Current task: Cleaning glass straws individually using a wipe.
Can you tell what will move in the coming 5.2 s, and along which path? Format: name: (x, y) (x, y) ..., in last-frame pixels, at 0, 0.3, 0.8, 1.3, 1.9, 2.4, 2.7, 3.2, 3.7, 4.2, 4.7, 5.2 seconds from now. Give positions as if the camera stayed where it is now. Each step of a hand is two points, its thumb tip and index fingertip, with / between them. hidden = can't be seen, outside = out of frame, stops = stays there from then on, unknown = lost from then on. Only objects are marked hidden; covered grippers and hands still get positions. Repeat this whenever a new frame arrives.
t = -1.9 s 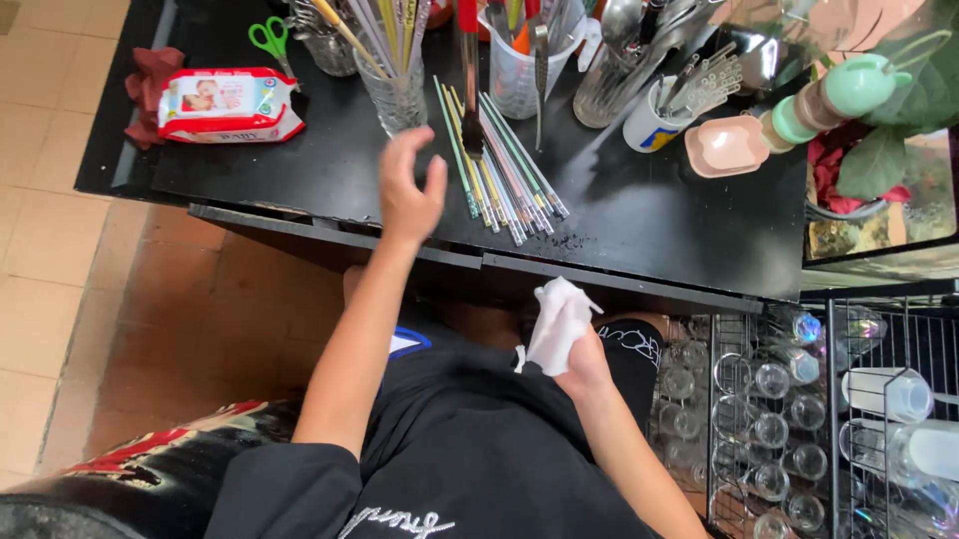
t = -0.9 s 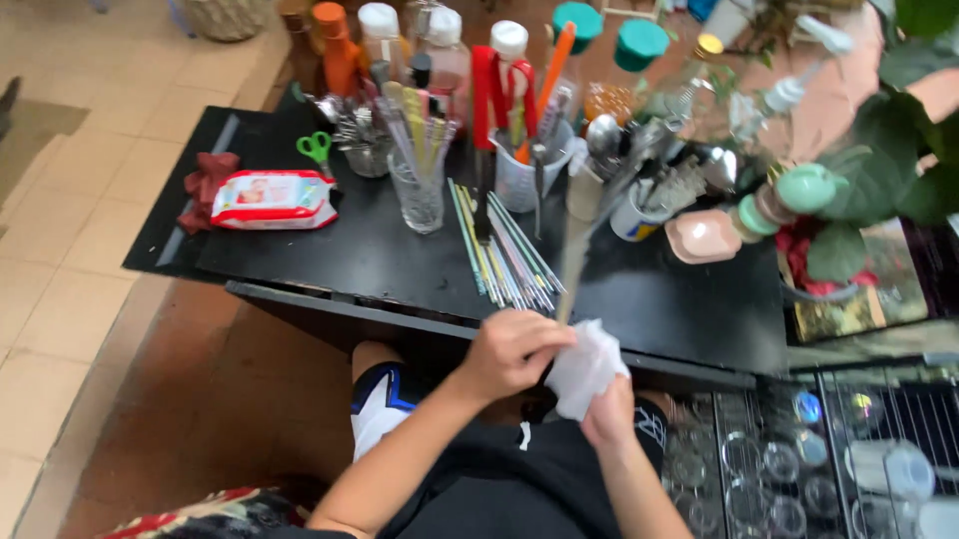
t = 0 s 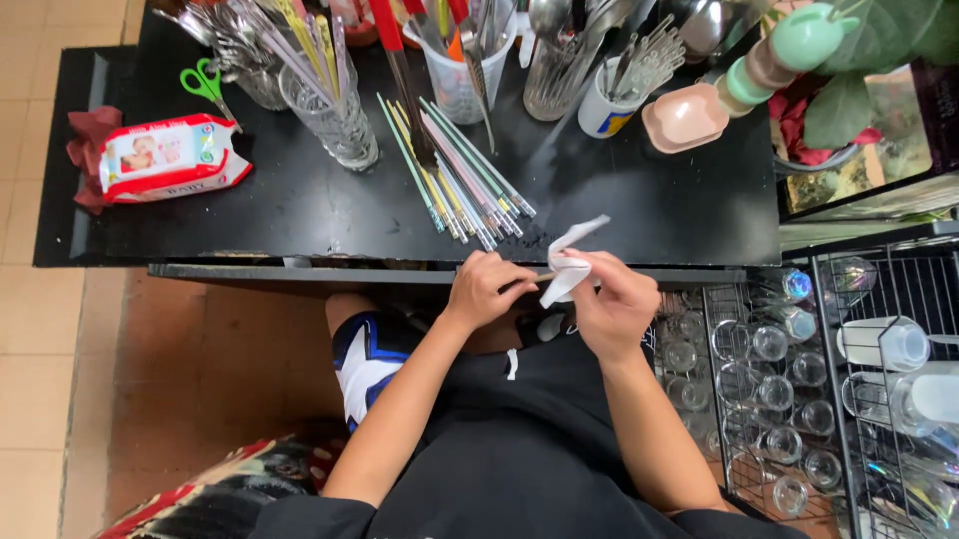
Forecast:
white wet wipe: (566, 264) (541, 267) (547, 262) (563, 257) (585, 268) (530, 263) (560, 259) (527, 261) (583, 253) (531, 265) (557, 250) (534, 261)
left hand: (533, 288)/(529, 279) (526, 278)/(525, 268) (525, 279)/(526, 272) (525, 279)/(526, 270) (528, 282)/(517, 275) (516, 280)/(515, 273) (522, 280)/(523, 271) (511, 276)/(516, 268) (513, 278)/(520, 270) stops
right hand: (569, 265)/(570, 247) (553, 260)/(551, 251) (551, 272)/(546, 252) (576, 257)/(563, 244) (589, 266)/(581, 260) (533, 273)/(529, 255) (564, 261)/(566, 247) (532, 268)/(527, 249) (593, 243)/(583, 235) (536, 269)/(532, 253) (569, 257)/(558, 243) (551, 273)/(546, 252)

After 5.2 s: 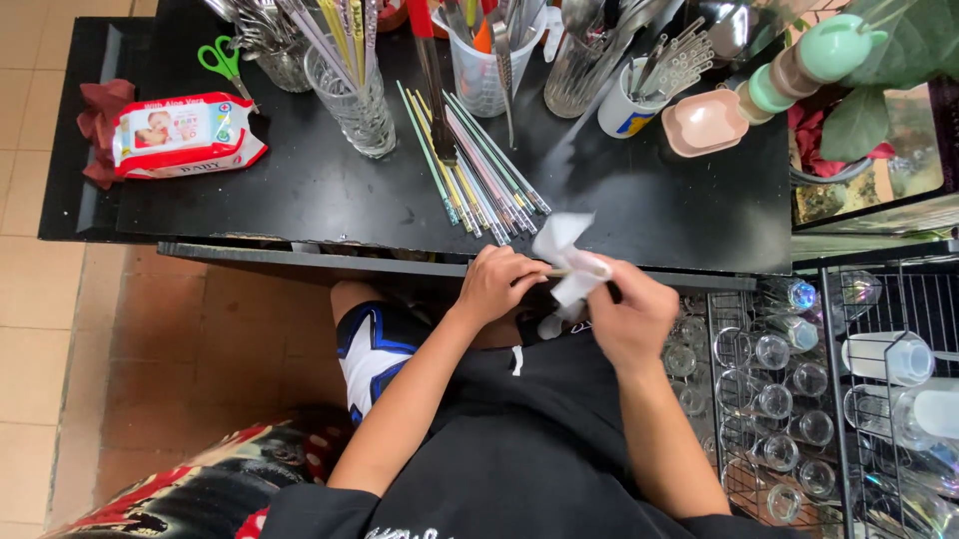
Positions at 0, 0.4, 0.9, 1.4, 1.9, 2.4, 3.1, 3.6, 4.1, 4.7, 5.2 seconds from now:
white wet wipe: (569, 259) (582, 253) (572, 261) (564, 255) (613, 259) (553, 259) (572, 256) (619, 249) (558, 265) (596, 271) (554, 270)
right hand: (585, 273)/(582, 251) (592, 265)/(579, 251) (584, 269)/(577, 251) (571, 269)/(561, 252) (612, 266)/(611, 250) (553, 269)/(549, 249) (582, 268)/(577, 254) (616, 256)/(613, 237) (555, 278)/(557, 262) (604, 265)/(603, 253) (561, 283)/(558, 266)

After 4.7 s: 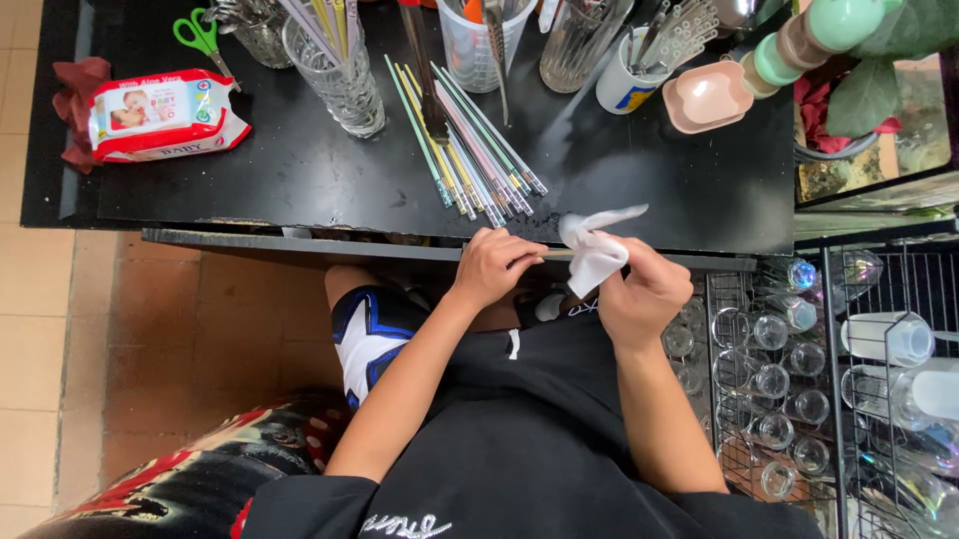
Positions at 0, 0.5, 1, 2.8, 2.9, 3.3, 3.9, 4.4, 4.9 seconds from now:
white wet wipe: (593, 250) (551, 249) (584, 273) hidden (684, 461) (587, 299) (595, 311) (579, 310) (576, 302)
amber glass straw: (559, 253) (538, 256) (552, 266) (416, 175) (417, 171) (434, 183) stops
yellow glass straw: hidden hidden hidden hidden hidden hidden hidden outside (421, 100)
left hand: (538, 259)/(543, 251) (534, 262)/(534, 256) (534, 259)/(538, 252) (454, 244)/(432, 213) (461, 239)/(434, 207) (367, 54)/(342, 20) outside outside (494, 287)/(497, 275)
right hand: (602, 244)/(601, 231) (558, 263)/(554, 245) (582, 277)/(582, 269) unknown

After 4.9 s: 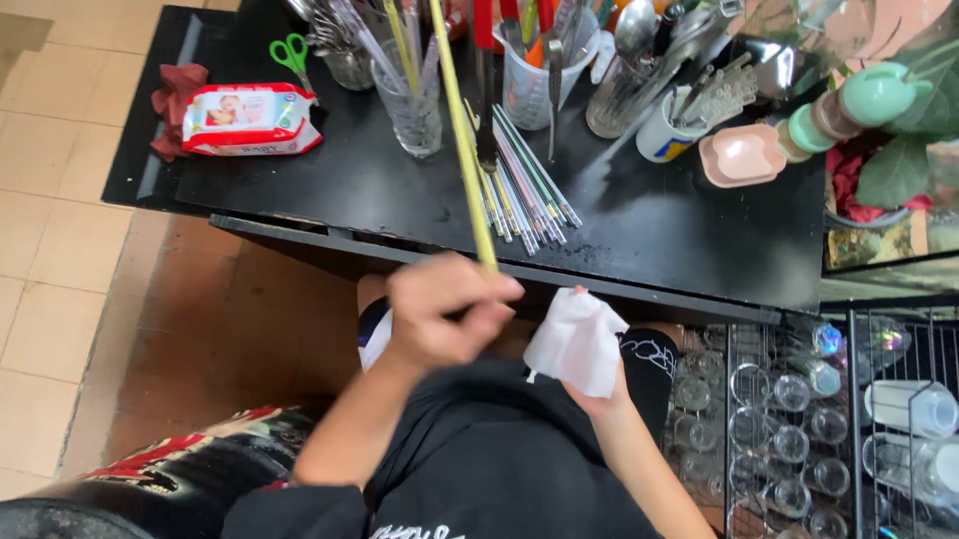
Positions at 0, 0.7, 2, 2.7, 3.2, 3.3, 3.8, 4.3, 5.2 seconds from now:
white wet wipe: (577, 341) (547, 343) (509, 349) (532, 343) (542, 329) (556, 326) (512, 354) (556, 326) (538, 343)
yellow glass straw: (462, 138) (524, 355) (509, 352) (514, 356) (521, 346) (529, 342) (526, 337) (528, 343) (523, 355)
left hand: (503, 302)/(506, 290) (517, 366)/(516, 355) (499, 357)/(506, 351) (509, 367)/(495, 359) (507, 360)/(506, 351) (504, 354)/(507, 346) (499, 358)/(503, 349) (506, 361)/(500, 353) (493, 349)/(501, 358)
right hand: (602, 320)/(582, 294) (553, 342)/(551, 326) (515, 357)/(509, 341) (538, 345)/(532, 328) (546, 331)/(541, 315) (559, 324)/(554, 308) (513, 352)/(507, 338) (560, 329)/(548, 317) (544, 349)/(531, 340)

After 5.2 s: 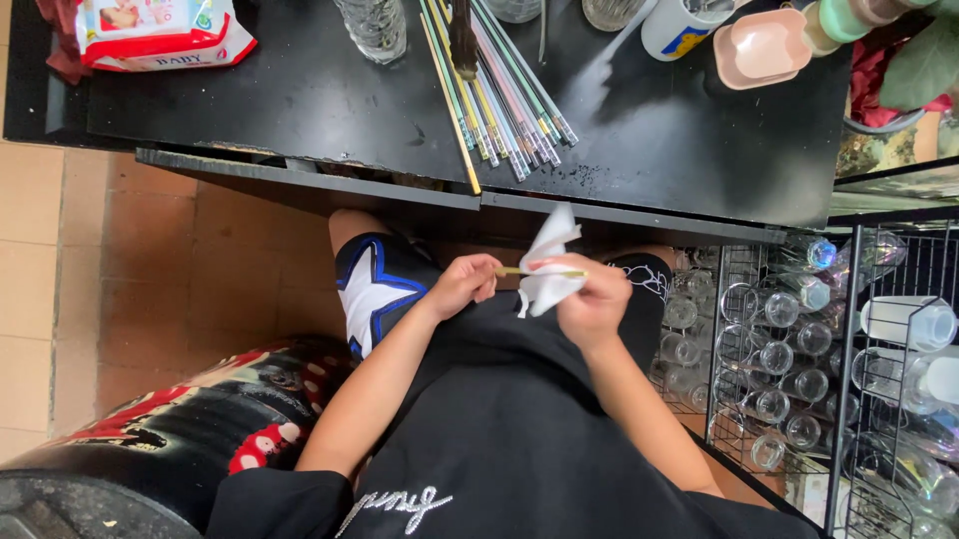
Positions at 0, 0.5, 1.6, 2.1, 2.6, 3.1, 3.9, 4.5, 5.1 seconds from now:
white wet wipe: (548, 266) (556, 263) (626, 179) (578, 191) (597, 183) (601, 193) (619, 198) (570, 202) (649, 197)
yellow glass straw: (526, 271) (527, 262) (586, 202) (579, 200) (569, 206) (592, 205) (586, 207) (568, 208) (593, 210)
left hand: (493, 266)/(502, 276) (489, 259)/(499, 264) (561, 214)/(569, 203) (560, 212)/(560, 205) (560, 214)/(561, 204) (562, 212)/(564, 204) (560, 214)/(568, 204) (547, 215)/(559, 207) (566, 216)/(564, 208)
right hand: (555, 272)/(540, 264) (570, 260)/(560, 241) (630, 188)/(625, 169) (581, 209)/(573, 188) (603, 190)/(592, 177) (621, 198)/(610, 179) (630, 205)/(632, 181) (571, 219)/(566, 196) (662, 193)/(653, 177)

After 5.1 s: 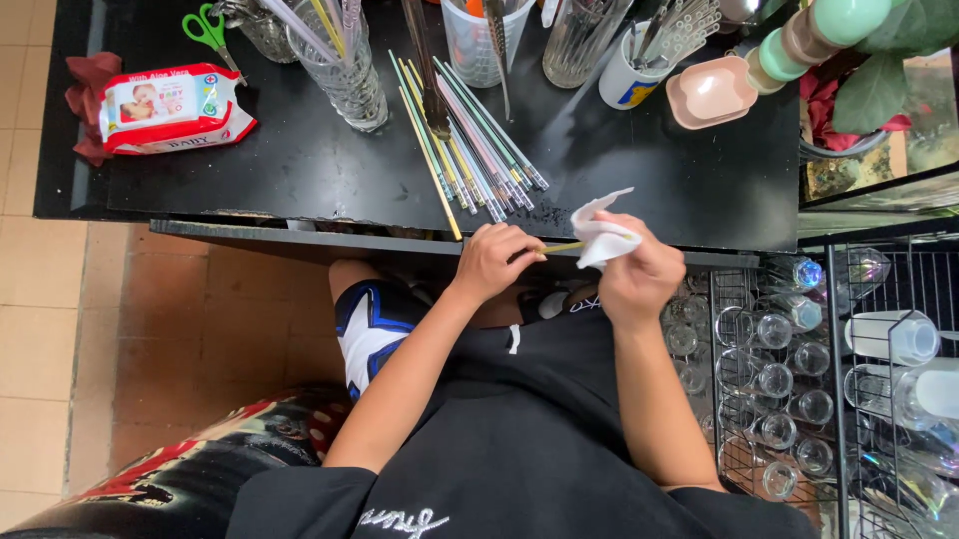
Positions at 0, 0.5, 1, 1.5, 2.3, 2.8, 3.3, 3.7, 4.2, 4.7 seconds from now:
white wet wipe: (601, 232) (565, 227) (556, 230) (608, 215) (596, 223) (545, 245) (589, 240) (542, 239) (595, 210) (549, 239)
yellow glass straw: (563, 249) (554, 240) (549, 242) (560, 242) (557, 245) (542, 247) (559, 249) (547, 243) (559, 240) (568, 234)
right hand: (612, 227)/(602, 214) (576, 232)/(575, 209) (559, 237)/(556, 225) (602, 220)/(601, 210) (596, 224)/(594, 211) (549, 252)/(544, 242) (602, 235)/(598, 227) (546, 249)/(543, 235) (608, 209)/(603, 194) (555, 240)/(549, 227)

